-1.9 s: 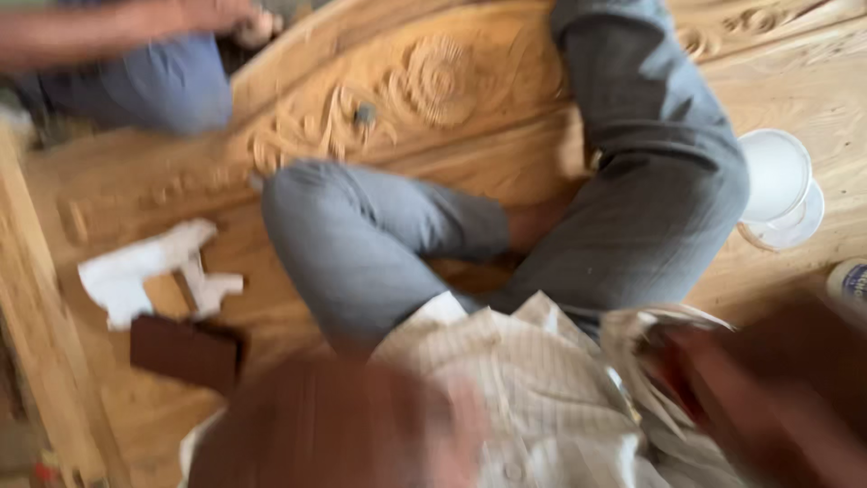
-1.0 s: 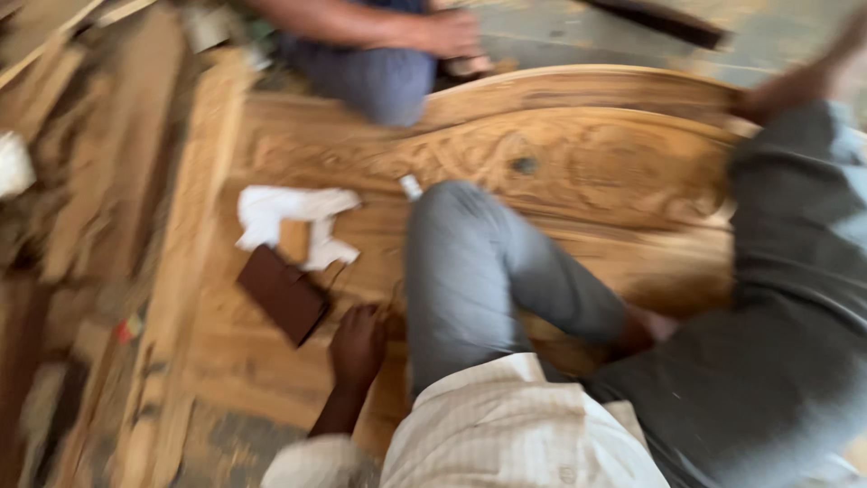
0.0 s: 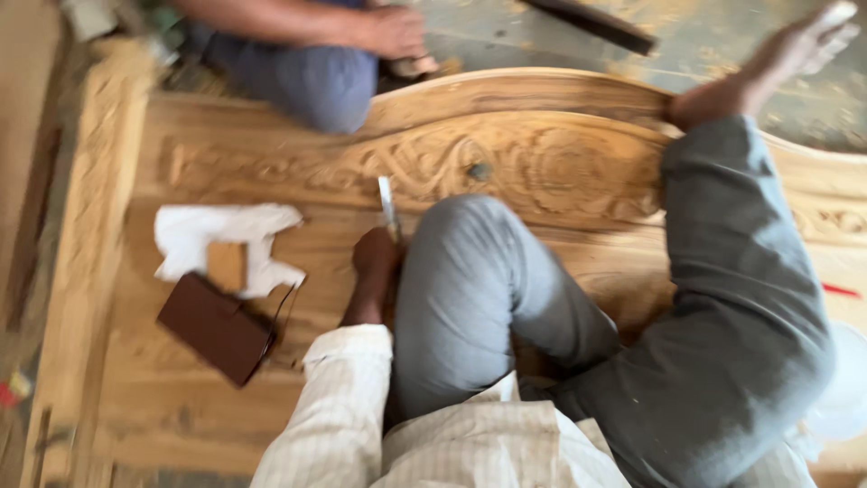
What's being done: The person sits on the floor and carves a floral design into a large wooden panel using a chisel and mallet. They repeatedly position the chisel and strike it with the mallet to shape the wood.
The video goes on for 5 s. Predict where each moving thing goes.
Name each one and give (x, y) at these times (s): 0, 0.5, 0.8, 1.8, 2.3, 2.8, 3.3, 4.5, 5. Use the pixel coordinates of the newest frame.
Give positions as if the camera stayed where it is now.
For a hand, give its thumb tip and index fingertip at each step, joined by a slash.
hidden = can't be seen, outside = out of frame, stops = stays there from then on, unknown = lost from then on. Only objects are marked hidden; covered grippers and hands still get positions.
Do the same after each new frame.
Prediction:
dark wooden mallet bar: (593, 23) (593, 23) (593, 23) (593, 23) (593, 23) (593, 23) (593, 23) outside outside
wide flat chisel with tape band: (389, 210) (373, 169) (361, 138) (510, 124) stops
left hand: (406, 240)/(391, 242) (373, 239)/(362, 229) (349, 182)/(341, 158) (362, 183)/(357, 180) (374, 245)/(371, 241) (383, 223)/(373, 212) (363, 235)/(360, 233) (490, 110)/(471, 124) (496, 86)/(476, 103)
right hand: (726, 44)/(731, 35) (734, 63)/(743, 54) (811, 141)/(815, 134) (707, 170)/(716, 154) (678, 189)/(684, 173) (649, 189)/(648, 177) (637, 201)/(637, 189) outside (717, 40)/(687, 54)

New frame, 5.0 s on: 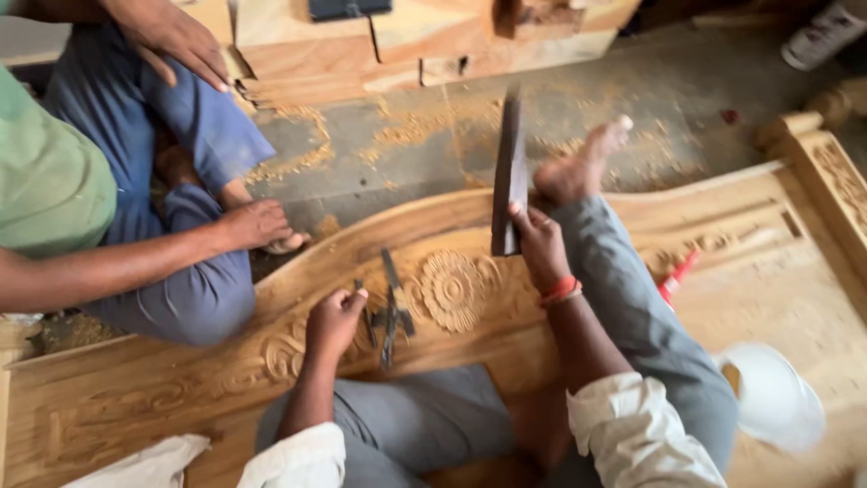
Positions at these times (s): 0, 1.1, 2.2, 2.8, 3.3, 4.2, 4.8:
dark wooden mallet bar: (509, 174) (650, 313) (552, 240) (512, 207) (506, 190) stops
thin dark carving chisel: (389, 332) (377, 338) (426, 244) (459, 221) stops
narrow steel chisel: (364, 312) (366, 258) stops
left hand: (364, 294)/(355, 308) (383, 342)/(371, 345) (431, 242)/(428, 232) (459, 216)/(456, 202) (457, 214)/(458, 203) (458, 220)/(455, 205) (458, 222)/(457, 207)
right hand: (522, 207)/(510, 216) (604, 336)/(601, 310) (546, 292)/(557, 277) (538, 288)/(554, 256) (522, 218)/(529, 196) stops

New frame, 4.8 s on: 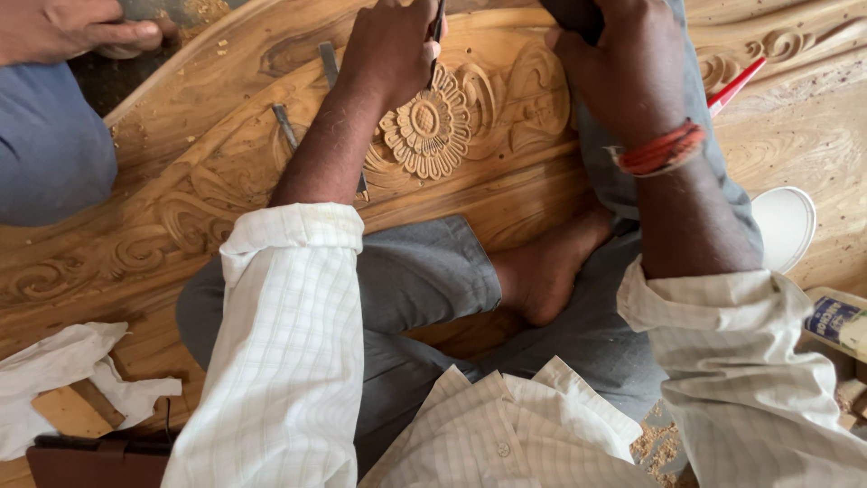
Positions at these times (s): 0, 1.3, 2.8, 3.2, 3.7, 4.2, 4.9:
dark wooden mallet bar: (572, 16) (536, 24) (601, 89) (584, 84) (589, 67) (579, 60) (568, 59)
thin dark carving chisel: (436, 41) (438, 43) (449, 52) (449, 52) (451, 53) (455, 46) (448, 50)
left hand: (434, 48)/(431, 17) (435, 51)/(429, 23) (442, 47)/(443, 31) (439, 44)/(442, 33) (442, 33)/(446, 33) (450, 29)/(449, 34) (445, 38)/(449, 34)
right hand: (560, 46)/(575, 1) (557, 61)/(569, 6) (576, 137)/(614, 68) (565, 134)/(605, 62) (578, 101)/(611, 20) (567, 108)/(600, 25) (567, 109)/(597, 26)

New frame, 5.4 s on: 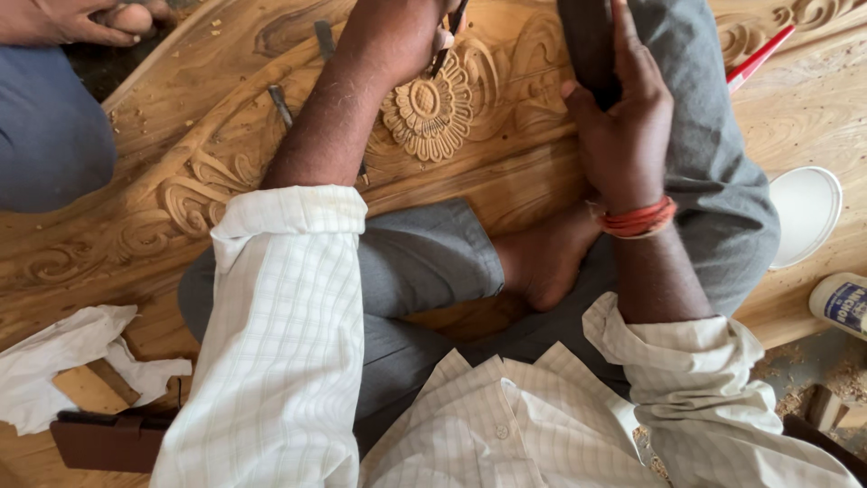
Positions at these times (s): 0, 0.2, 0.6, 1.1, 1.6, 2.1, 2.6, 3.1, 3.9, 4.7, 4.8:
dark wooden mallet bar: (589, 47) (565, 43) (559, 49) (565, 50) (609, 77) (608, 81) (608, 79) (587, 75) (570, 70) (563, 74) (594, 74)
thin dark carving chisel: (451, 30) (452, 29) (450, 34) (452, 36) (476, 37) (475, 40) (479, 42) (482, 40) (475, 37) (471, 41) (480, 38)
left hand: (442, 15)/(444, 16) (435, 20)/(437, 15) (441, 28)/(442, 19) (435, 41)/(440, 23) (469, 31)/(474, 25) (474, 32)/(475, 28) (480, 21)/(475, 26) (472, 22)/(473, 29) (466, 30)/(469, 31) (455, 37)/(461, 38) (458, 33)/(460, 41)
right hand: (572, 99)/(602, 15) (568, 100)/(599, 17) (575, 108)/(606, 22) (570, 120)/(611, 34) (586, 137)/(636, 65) (581, 136)/(633, 62) (580, 129)/(632, 61) (579, 128)/(627, 61) (572, 127)/(618, 54) (567, 132)/(608, 62) (572, 127)/(625, 57)

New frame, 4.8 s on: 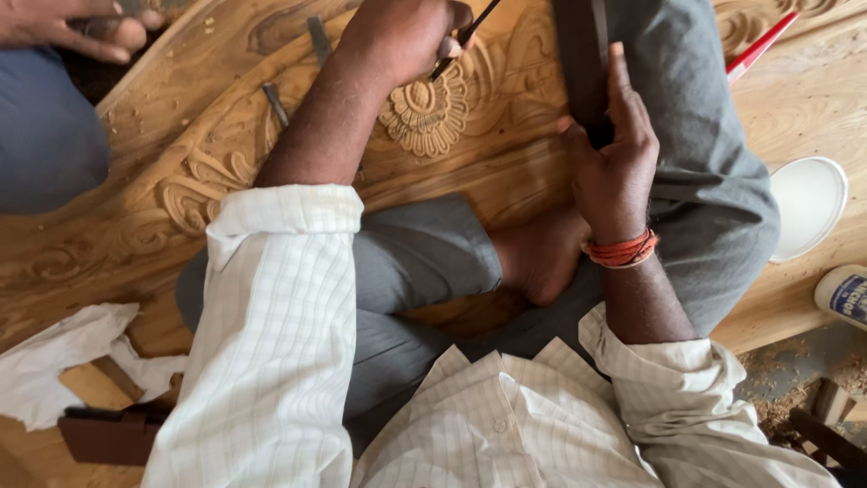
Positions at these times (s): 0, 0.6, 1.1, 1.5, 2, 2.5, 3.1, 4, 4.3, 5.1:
dark wooden mallet bar: (583, 68) (555, 70) (610, 79) (605, 87) (609, 89) (567, 91) (563, 89) (567, 86) (569, 86) (553, 86)
thin dark carving chisel: (467, 34) (462, 38) (486, 38) (488, 46) (489, 53) (492, 62) (484, 63) (478, 61) stops
left hand: (445, 30)/(448, 37) (444, 45)/(449, 41) (472, 42)/(474, 42) (475, 49)/(476, 47) (482, 43)/(481, 45) (481, 46)/(476, 51) (469, 45)/(461, 55) (450, 60)/(459, 54) (444, 59)/(456, 50) (464, 79)/(437, 75)
right hand: (563, 123)/(613, 50) (555, 136)/(598, 54) (574, 129)/(632, 57) (572, 134)/(627, 65) (564, 141)/(617, 84) (553, 156)/(610, 84) (546, 153)/(606, 79) (542, 154)/(599, 77) (538, 158)/(591, 81) (536, 160)/(584, 78)

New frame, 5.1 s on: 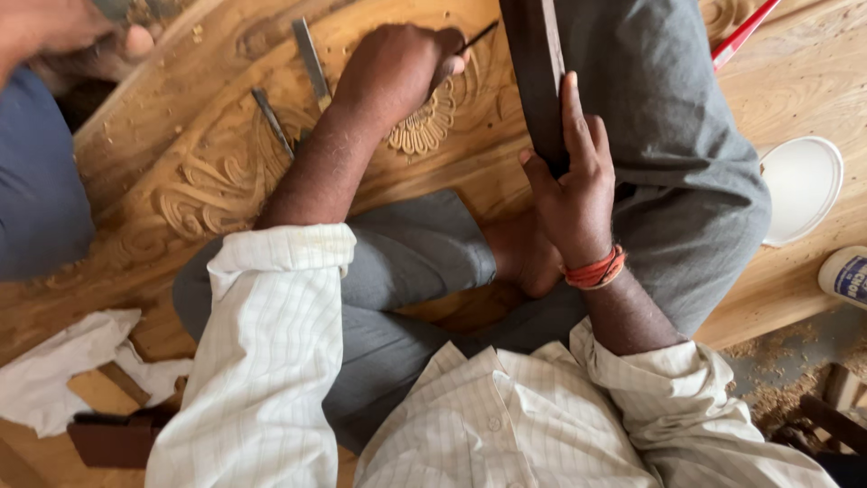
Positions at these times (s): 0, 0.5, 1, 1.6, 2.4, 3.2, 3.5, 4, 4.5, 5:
dark wooden mallet bar: (538, 81) (589, 101) (596, 118) (586, 121) (585, 148) (566, 145) (562, 136) (548, 128) (548, 126) (575, 119)
thin dark carving chisel: (463, 49) (487, 110) (499, 121) (492, 115) (491, 112) (489, 110) (488, 110) (481, 114) (479, 110) (466, 98)
left hand: (453, 74)/(425, 70) (478, 112)/(480, 100) (499, 124)/(503, 118) (497, 119)/(498, 113) (493, 118)/(493, 114) (489, 116)/(488, 111) (494, 114)/(491, 111) (490, 112)/(486, 111) (487, 115)/(486, 115) (446, 98)/(447, 85)
right hand: (524, 156)/(567, 72) (557, 155)/(618, 80) (558, 177)/(615, 108) (551, 180)/(607, 110) (518, 204)/(560, 158) (522, 198)/(574, 152) (518, 197)/(570, 150) (513, 196)/(564, 148) (513, 196)/(563, 145) (527, 188)/(579, 135)

